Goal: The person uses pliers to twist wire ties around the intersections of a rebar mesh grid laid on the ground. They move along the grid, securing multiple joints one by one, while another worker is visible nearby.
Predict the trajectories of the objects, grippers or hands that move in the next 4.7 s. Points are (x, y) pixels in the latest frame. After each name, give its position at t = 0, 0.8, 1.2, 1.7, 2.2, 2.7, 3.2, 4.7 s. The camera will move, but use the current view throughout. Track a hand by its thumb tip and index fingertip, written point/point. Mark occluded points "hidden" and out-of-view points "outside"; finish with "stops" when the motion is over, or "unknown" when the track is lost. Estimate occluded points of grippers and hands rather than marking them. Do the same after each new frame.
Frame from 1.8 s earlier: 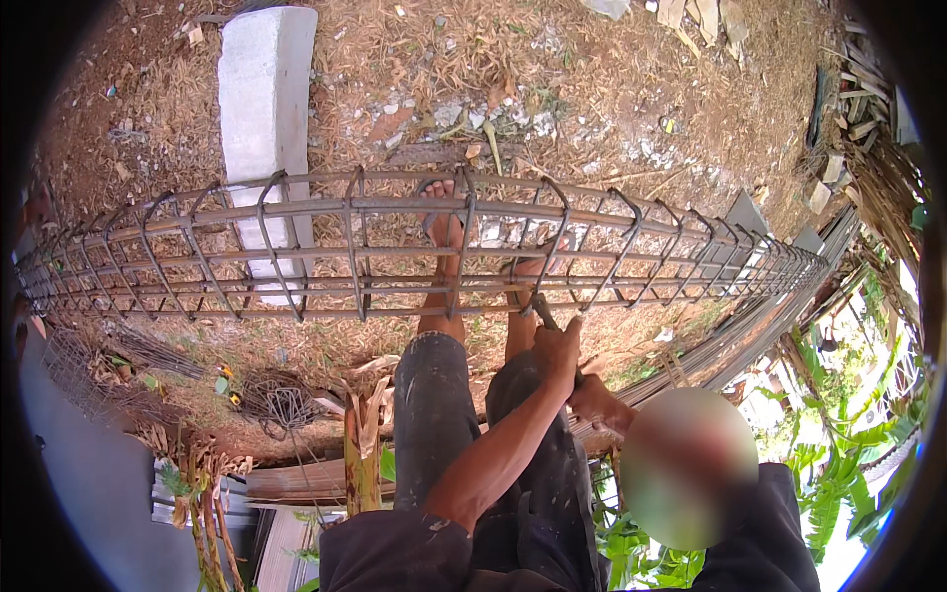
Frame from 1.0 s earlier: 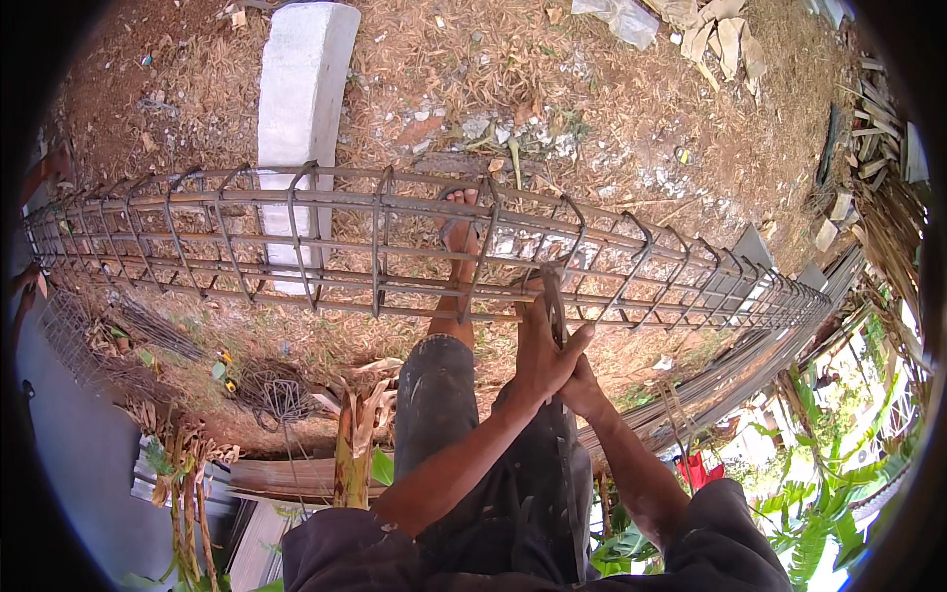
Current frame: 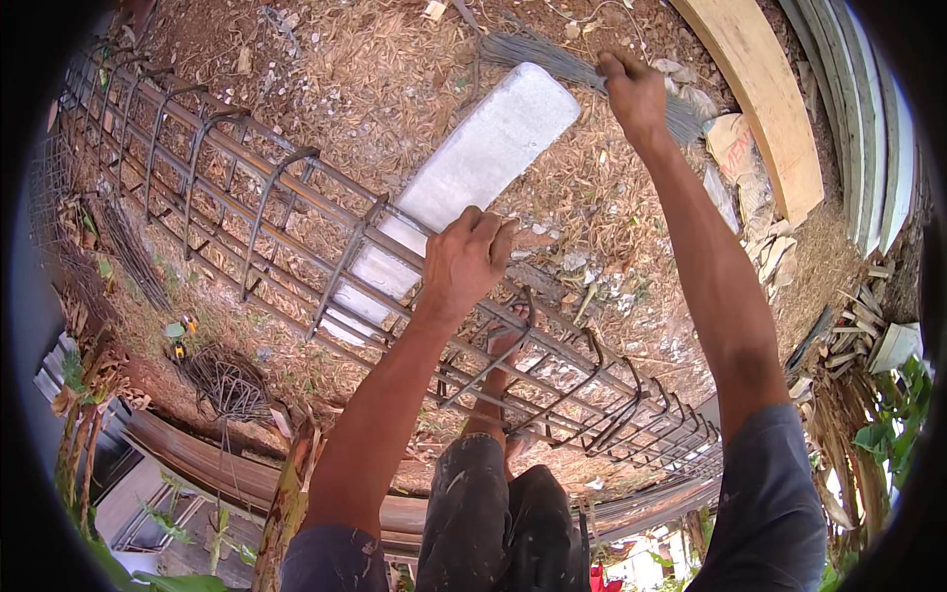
thin tie wire strand: hidden hidden (553, 39) (587, 54) (604, 84) (637, 93) (702, 155) outside
left hand: (508, 230)/(497, 228) (513, 230)/(497, 234) (509, 231)/(495, 233) (500, 224)/(490, 227) (494, 222)/(483, 229) (662, 70)/(638, 43) (578, 71)/(545, 20) (709, 526)/(699, 528)
right hand: (606, 61)/(601, 59) (533, 25)/(534, 21) (539, 31)/(535, 28) (581, 43)/(580, 44) (615, 62)/(606, 66) (657, 66)/(641, 63) (723, 152)/(709, 157) outside

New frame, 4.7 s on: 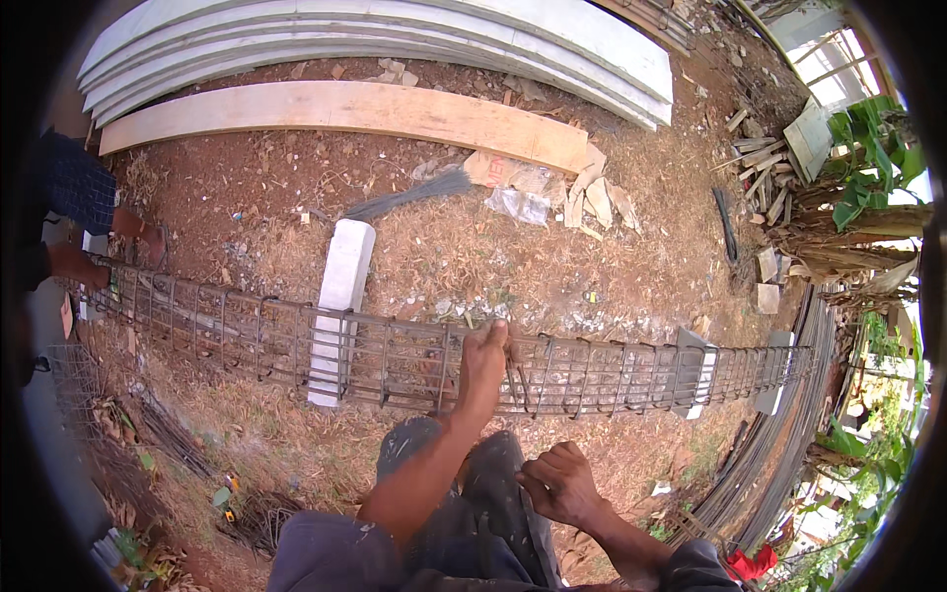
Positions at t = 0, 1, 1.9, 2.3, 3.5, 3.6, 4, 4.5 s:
thin tie wire strand: (511, 444) (602, 520) (590, 529) (534, 552) (627, 584) outside outside outside
left hand: (501, 320)/(516, 336) (483, 421)/(494, 402) (462, 387)/(466, 371) (305, 400)/(327, 383) (573, 548)/(592, 528) (601, 548)/(623, 521) (529, 586)/(546, 556) (521, 526)/(502, 510)
right hand: (523, 483)/(525, 472) (646, 552)/(633, 552) (613, 579)/(598, 583) outside outside outside outside outside

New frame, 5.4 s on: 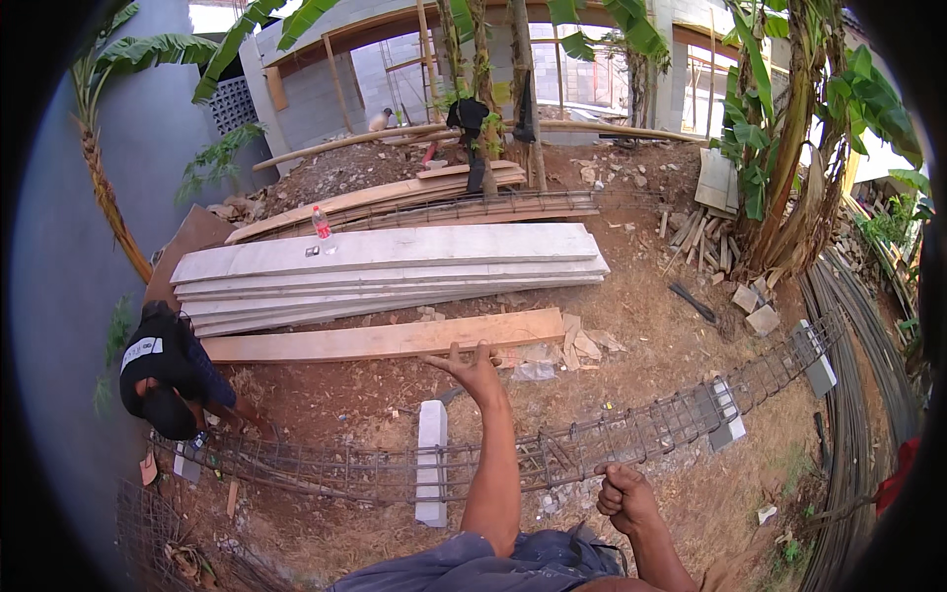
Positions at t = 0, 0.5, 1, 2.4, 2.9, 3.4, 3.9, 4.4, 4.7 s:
thin tie wire strand: (547, 425) (547, 422) (561, 423) (616, 413) (604, 400) (616, 420) (603, 447) (590, 472) (614, 445)
left hand: (484, 344)/(422, 353) (493, 356)/(485, 353) (519, 365)/(473, 367) (574, 371)/(570, 372) (554, 375)/(548, 394) (546, 389)/(563, 379) (553, 381)/(556, 403) (543, 407)/(540, 424) (548, 417)/(535, 431)
right hand: (611, 468)/(599, 472) (595, 471)/(584, 478) (600, 463)/(598, 460) (664, 443)/(654, 457) (664, 426)/(668, 431) (679, 437)/(676, 443) (657, 501)/(652, 501) (648, 517)/(640, 523) (677, 466)/(672, 473)

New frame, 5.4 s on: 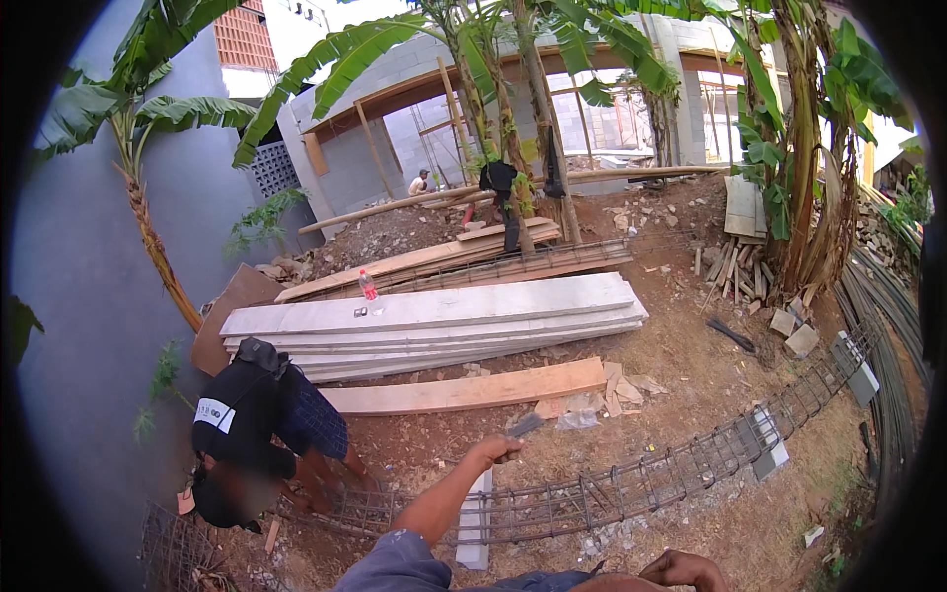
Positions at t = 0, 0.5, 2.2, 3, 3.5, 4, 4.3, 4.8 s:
thin tie wire strand: (577, 511) (588, 510) (646, 523) (558, 543) (544, 542) (555, 528) (566, 527) (557, 522)
left hand: (525, 440)/(518, 452) (513, 435)/(505, 450) outside (527, 494)/(538, 497) (530, 512)/(541, 517) (552, 513)/(560, 522) (565, 515)/(568, 527) (544, 511)/(538, 518)
right hand: (644, 579)/(641, 584) (679, 565)/(678, 566) (747, 425)/(742, 426) (590, 581)/(587, 573) (550, 548)/(547, 552) (563, 531)/(558, 532) (574, 533)/(568, 532) (571, 533)/(567, 528)

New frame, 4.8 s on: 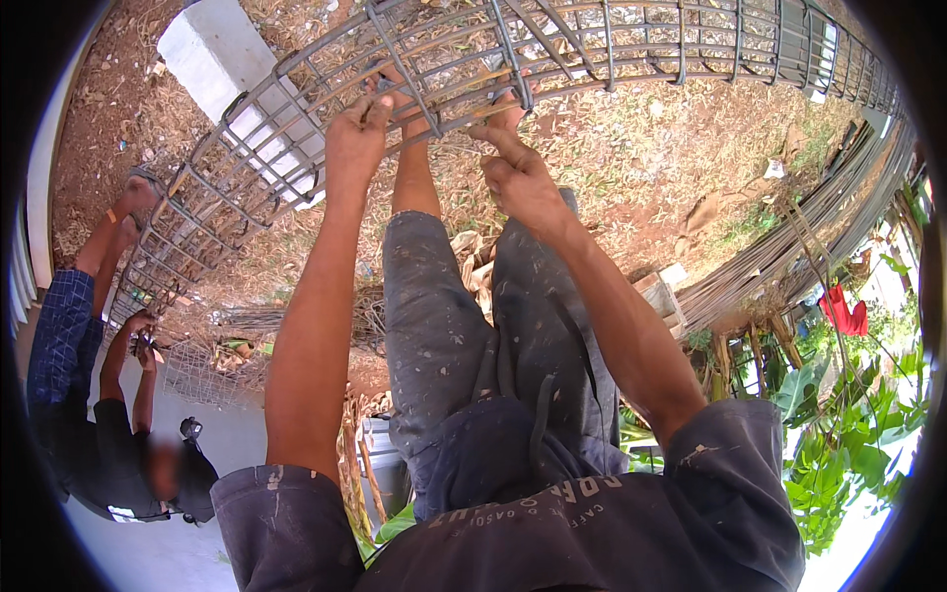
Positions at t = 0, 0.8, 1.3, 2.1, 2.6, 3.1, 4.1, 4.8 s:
steel tying pliers: (547, 30) (547, 30) (547, 30) (547, 30) (547, 30) (547, 30) outside (449, 101)
thin tie wire strand: (436, 118) (403, 74) (396, 71) (394, 79) (402, 84) (396, 89) (396, 82) (423, 83)
left hand: (389, 99)/(381, 103) (366, 62)/(363, 60) (375, 69)/(371, 61) (402, 83)/(402, 81) (396, 68)/(398, 77) (394, 79)/(400, 83) (399, 84)/(389, 77) (415, 79)/(420, 83)
right hand: (486, 164)/(469, 136) (443, 99)/(438, 74) (428, 81)/(426, 60) (406, 70)/(414, 69) (416, 89)/(410, 75) (411, 112)/(407, 92) (535, 50)/(550, 13) (487, 145)/(482, 123)

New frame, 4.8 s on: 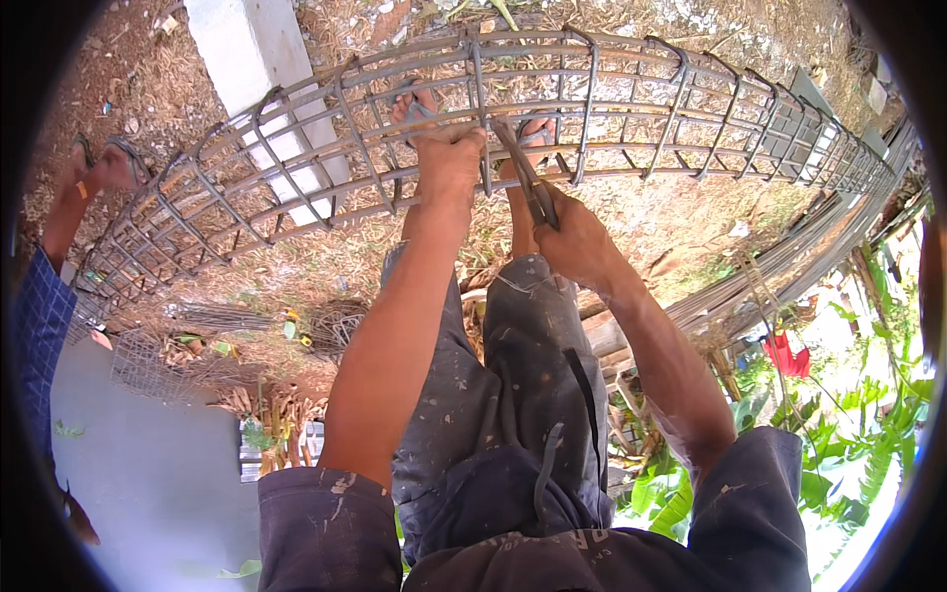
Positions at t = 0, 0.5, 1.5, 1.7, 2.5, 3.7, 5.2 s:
steel tying pliers: (527, 175) (513, 191) (521, 179) (542, 146) (520, 182) (637, 122) (610, 141)
thin tie wire strand: (487, 136) (498, 128) (504, 124) (514, 121) (529, 143) (594, 344) (398, 224)
left hand: (481, 130)/(482, 135) (503, 130)/(512, 143) (544, 124)/(559, 134) (559, 105)/(573, 115) (549, 136)/(541, 149) (579, 283)/(590, 282) (367, 204)/(376, 203)
right hand: (548, 224)/(540, 196) (542, 206)/(541, 209) (568, 198)/(572, 243) (596, 223)/(622, 177) (563, 240)/(562, 267) (615, 147)/(649, 128) (420, 245)/(413, 232)

